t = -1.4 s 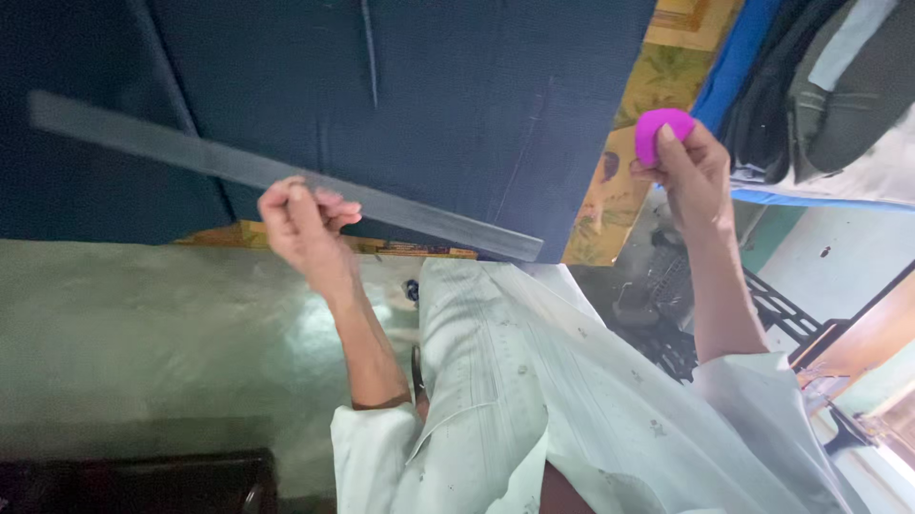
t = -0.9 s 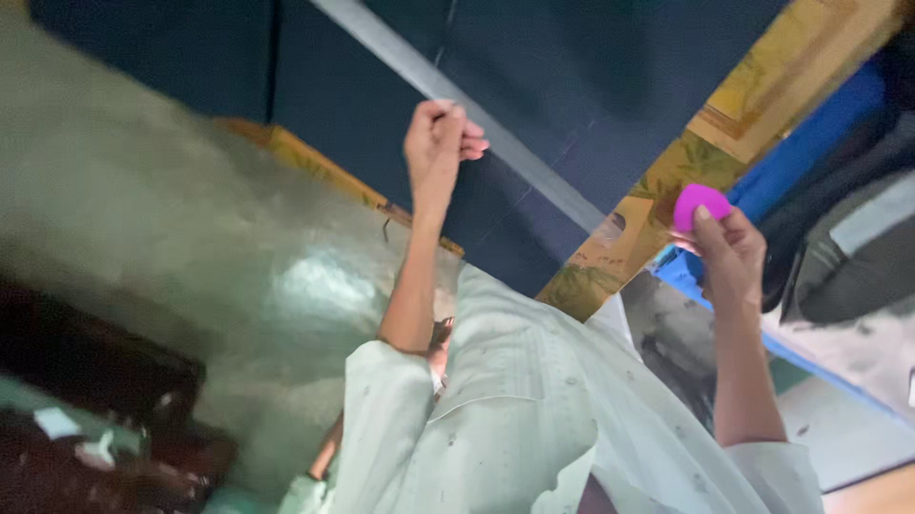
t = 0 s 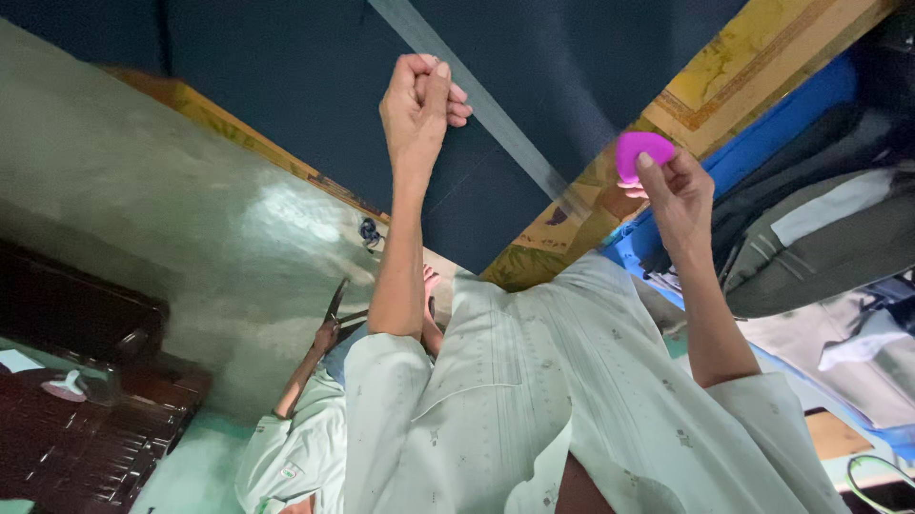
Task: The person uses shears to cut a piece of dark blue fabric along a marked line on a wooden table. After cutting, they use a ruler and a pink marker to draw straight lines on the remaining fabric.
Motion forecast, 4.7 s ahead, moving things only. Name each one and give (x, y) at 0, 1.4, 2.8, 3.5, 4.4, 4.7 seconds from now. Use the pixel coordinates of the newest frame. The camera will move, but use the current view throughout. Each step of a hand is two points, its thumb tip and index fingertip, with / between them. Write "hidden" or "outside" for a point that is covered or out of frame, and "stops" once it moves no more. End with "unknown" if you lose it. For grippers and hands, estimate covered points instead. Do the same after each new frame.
long metal ruler: (433, 50) (415, 20) (439, 55) (405, 24) (414, 18) (426, 37)
pink tailor's chalk marker: (643, 156) (621, 104) (652, 90) outside hidden hidden
left hand: (441, 67)/(446, 72) (443, 53)/(443, 59) (440, 57)/(438, 67) (445, 65)/(442, 75) (450, 53)/(444, 64) (445, 46)/(438, 60)
right hand: (641, 161)/(634, 153) (622, 108)/(619, 103) (654, 96)/(661, 83) outside unknown

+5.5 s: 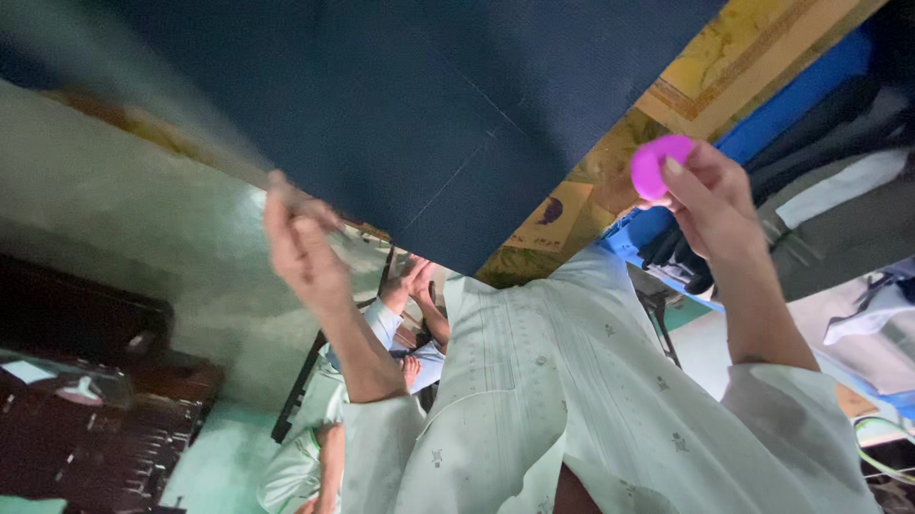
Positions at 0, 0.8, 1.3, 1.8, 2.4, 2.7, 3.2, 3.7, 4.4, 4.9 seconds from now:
long metal ruler: (265, 171) (410, 186) (412, 184) (413, 176) (416, 172) (413, 176) (290, 206) (415, 50) (415, 43) (408, 47)
pink tailor's chalk marker: (661, 166) (587, 99) (586, 89) (561, 56) (556, 44) (532, 44) (643, 69) (663, 70) (648, 60) (604, 36)
left hand: (317, 216)/(281, 181) (415, 203)/(401, 180) (416, 202)/(405, 176) (416, 199)/(404, 171) (418, 195)/(406, 169) (415, 197)/(403, 171) (258, 206)/(260, 195) (399, 51)/(404, 53) (394, 38)/(400, 48) (396, 43)/(404, 54)
right hand: (666, 162)/(654, 149) (582, 105)/(586, 93) (584, 97)/(585, 83) (562, 65)/(563, 50) (553, 57)/(553, 39) (527, 48)/(534, 35) (642, 77)/(652, 64) (668, 72)/(667, 67) (652, 60)/(652, 61) (598, 44)/(607, 28)

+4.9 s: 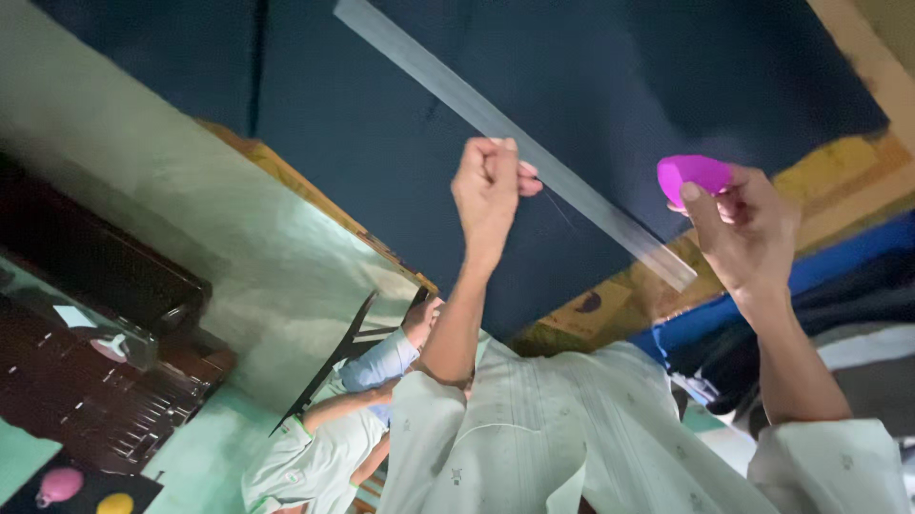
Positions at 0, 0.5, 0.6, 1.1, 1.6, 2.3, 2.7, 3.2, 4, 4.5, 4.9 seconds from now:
long metal ruler: (518, 146) (514, 134) (514, 133) (517, 132) (535, 140) (535, 135) (522, 117) (529, 117) (524, 119) (445, 222) (419, 210)
pink tailor's chalk marker: (692, 180) (625, 143) (624, 144) (624, 132) (612, 118) (582, 97) (566, 78) (530, 53) (576, 146) (815, 388) (697, 320)
left hand: (509, 141)/(512, 149) (512, 136)/(515, 146) (512, 137)/(514, 146) (522, 142)/(520, 153) (519, 136)/(518, 148) (523, 132)/(523, 145) (522, 124)/(521, 136) (526, 125)/(525, 137) (517, 125)/(516, 138) (436, 221)/(439, 217) (405, 202)/(412, 206)
right hand: (686, 186)/(696, 173) (628, 151)/(634, 136) (625, 150)/(633, 134) (621, 142)/(639, 121) (616, 132)/(631, 97) (586, 110)/(598, 73) (564, 89)/(576, 51) (538, 68)/(536, 30) (600, 179)/(590, 149) (820, 400)/(852, 382) (713, 326)/(711, 296)

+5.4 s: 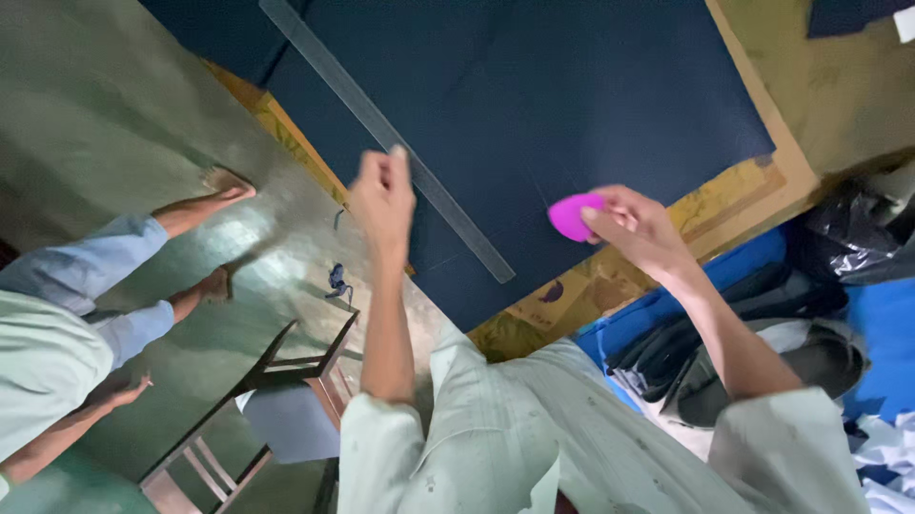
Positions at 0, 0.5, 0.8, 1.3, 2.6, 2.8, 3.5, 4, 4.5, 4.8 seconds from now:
pink tailor's chalk marker: (578, 216) (519, 139) (498, 119) (501, 104) (501, 93) (505, 94) (486, 68) (494, 56) (493, 44) (489, 34)
left hand: (404, 154)/(404, 173) (519, 158)/(531, 160) (508, 131)/(516, 132) (513, 112)/(508, 137) (514, 100)/(510, 122) (515, 102)/(509, 128) (500, 75)/(494, 96) (504, 64)/(496, 89) (503, 54)/(496, 72) (498, 47)/(488, 66)
right hand: (588, 216)/(580, 204) (524, 132)/(512, 126) (542, 71)/(533, 52) (549, 79)/(519, 63) (551, 68)/(515, 52) (550, 69)/(515, 51) (556, 64)/(524, 40) (554, 52)/(519, 26) (553, 50)/(520, 19) (558, 54)/(527, 24)

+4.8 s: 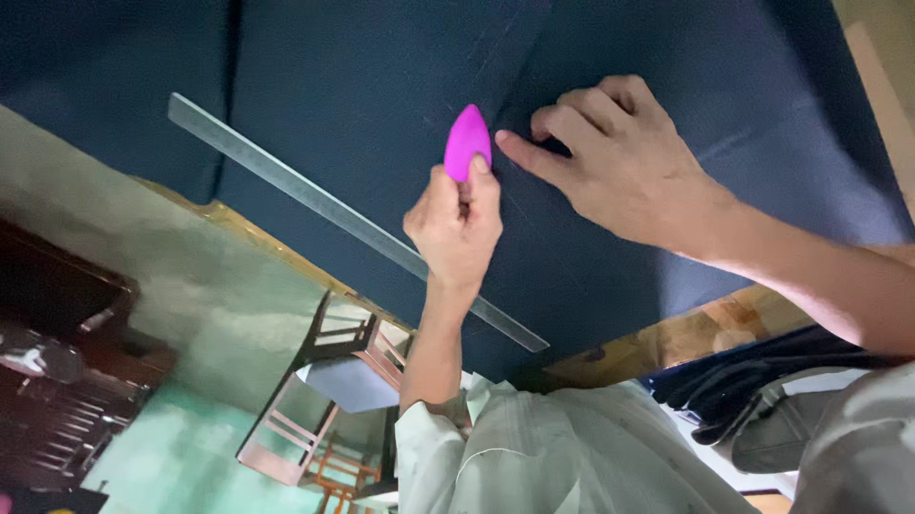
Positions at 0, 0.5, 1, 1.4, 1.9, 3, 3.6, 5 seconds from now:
pink tailor's chalk marker: (467, 143) (471, 189) (489, 171) (490, 163) (495, 157) (505, 148) (504, 140) (515, 144)
left hand: (479, 159)/(470, 180) (478, 204)/(475, 211) (493, 191)/(480, 213) (495, 179)/(474, 210) (501, 174)/(478, 205) (507, 166)/(483, 192) (507, 161)/(475, 186) (517, 165)/(483, 188)
right hand: (554, 168)/(510, 141) (555, 191)/(539, 169) (552, 201)/(537, 182) (557, 189)/(529, 168) (562, 190)/(529, 161) (570, 201)/(541, 157) (571, 204)/(557, 157) (575, 215)/(558, 163)

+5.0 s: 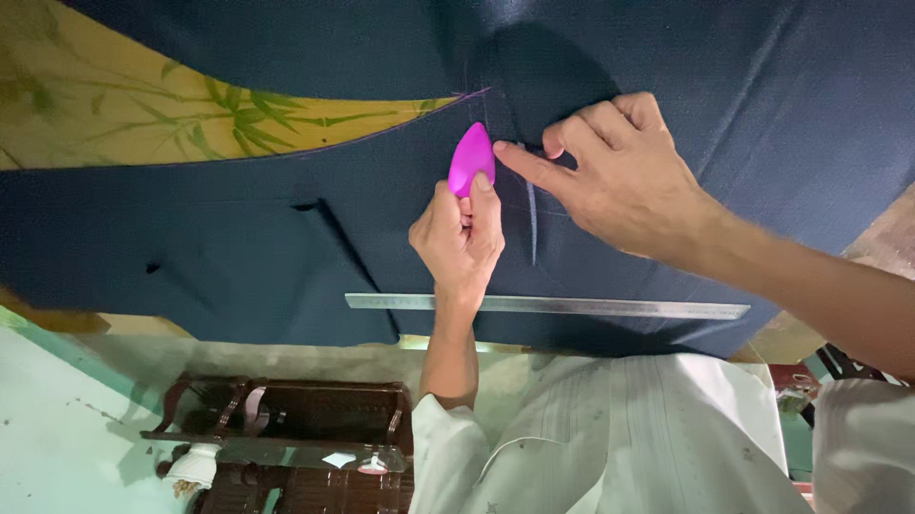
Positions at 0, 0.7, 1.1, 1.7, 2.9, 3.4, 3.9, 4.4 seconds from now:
long metal ruler: (543, 304) (543, 304) (543, 304) (543, 304) (528, 324) (266, 470) (467, 382) (449, 355)
pink tailor's chalk marker: (472, 158) (465, 160) (479, 257) (610, 400) (637, 364) (489, 434) (536, 442) (546, 390)
left hand: (484, 174)/(470, 209) (475, 174)/(469, 202) (486, 272)/(490, 277) (578, 416)/(577, 404) (324, 331)/(325, 324) (299, 465)/(298, 439) (459, 401)/(459, 378) (451, 360)/(476, 356)
right hand: (570, 179)/(506, 153) (561, 196)/(507, 170) (563, 389)/(546, 360) (620, 407)/(599, 389) (634, 371)/(638, 358) (496, 442)/(482, 420) (543, 451)/(523, 427) (549, 400)/(541, 379)

